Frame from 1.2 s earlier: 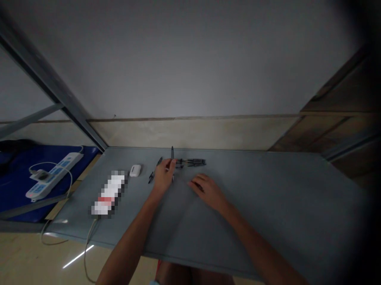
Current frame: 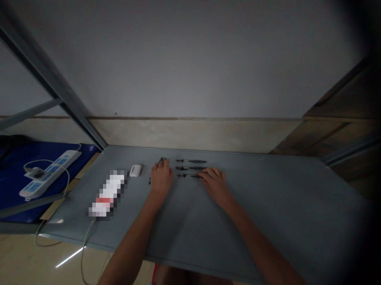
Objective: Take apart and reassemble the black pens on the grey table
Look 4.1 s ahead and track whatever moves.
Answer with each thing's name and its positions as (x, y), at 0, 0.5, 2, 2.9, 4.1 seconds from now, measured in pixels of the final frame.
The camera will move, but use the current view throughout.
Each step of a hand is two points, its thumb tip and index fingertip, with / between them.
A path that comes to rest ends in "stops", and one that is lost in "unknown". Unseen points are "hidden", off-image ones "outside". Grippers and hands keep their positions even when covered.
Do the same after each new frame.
black pen: (200, 176) (200, 176) (204, 178) (207, 180) (211, 171)
black pen end piece with clip: (182, 176) hidden (185, 178) (194, 181) (188, 179)
left hand: (170, 169)/(169, 164) (191, 179)/(192, 176) (196, 179)/(195, 177) (194, 178)/(194, 185) (190, 176)/(189, 180)
right hand: (202, 178)/(197, 174) (200, 179)/(195, 175) (199, 177)/(198, 174) (201, 180)/(196, 179) (211, 172)/(206, 168)

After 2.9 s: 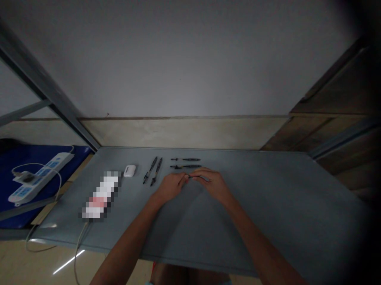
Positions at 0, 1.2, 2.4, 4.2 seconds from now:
black pen: (199, 177) (204, 169) (201, 171) (202, 172)
black pen end piece with clip: (183, 178) (179, 177) (175, 174) (172, 172)
left hand: (187, 176)/(187, 183) (183, 175)/(183, 179) (183, 170)/(181, 179) (177, 168)/(177, 176)
right hand: (194, 178)/(189, 177) (203, 170)/(199, 166) (198, 169)/(200, 177) (199, 171)/(198, 174)

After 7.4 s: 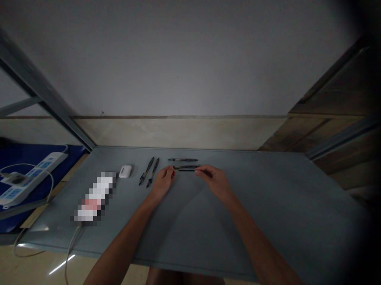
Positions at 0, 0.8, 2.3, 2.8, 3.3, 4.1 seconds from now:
black pen: (198, 171) (195, 177) (204, 171) (204, 170) (195, 179) (191, 181)
black pen end piece with clip: (170, 172) hidden (180, 178) (179, 179) (182, 184) hidden
left hand: (173, 166)/(175, 176) (187, 180)/(188, 182) (184, 177)/(184, 178) (184, 177)/(184, 178) (187, 183)/(185, 181) (190, 185)/(189, 181)
right hand: (196, 170)/(195, 172) (190, 174)/(190, 180) (200, 172)/(199, 170) (199, 173)/(198, 170) (190, 180)/(188, 176) (191, 174)/(197, 186)

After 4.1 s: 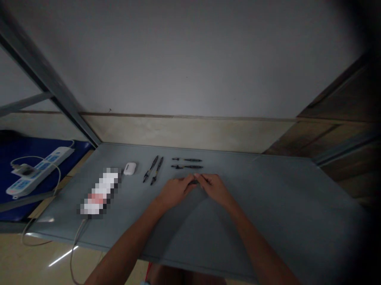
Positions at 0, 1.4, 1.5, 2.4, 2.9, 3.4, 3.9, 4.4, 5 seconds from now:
black pen: (195, 181) (195, 183) (194, 182) (191, 178) (191, 178) (192, 180) (167, 160) (153, 163) (152, 166)
left hand: (194, 185)/(193, 181) (196, 187)/(195, 180) (194, 184)/(193, 182) (192, 181)/(188, 182) (193, 182)/(185, 182) (193, 183)/(184, 182) (169, 163)/(168, 161) (156, 164)/(153, 165) (147, 162)/(145, 160)
right hand: (196, 174)/(201, 187) (194, 175)/(202, 189) (194, 176)/(198, 187) (194, 175)/(195, 180) (195, 173)/(202, 185) (198, 171)/(205, 185) (205, 165)/(203, 175) stops

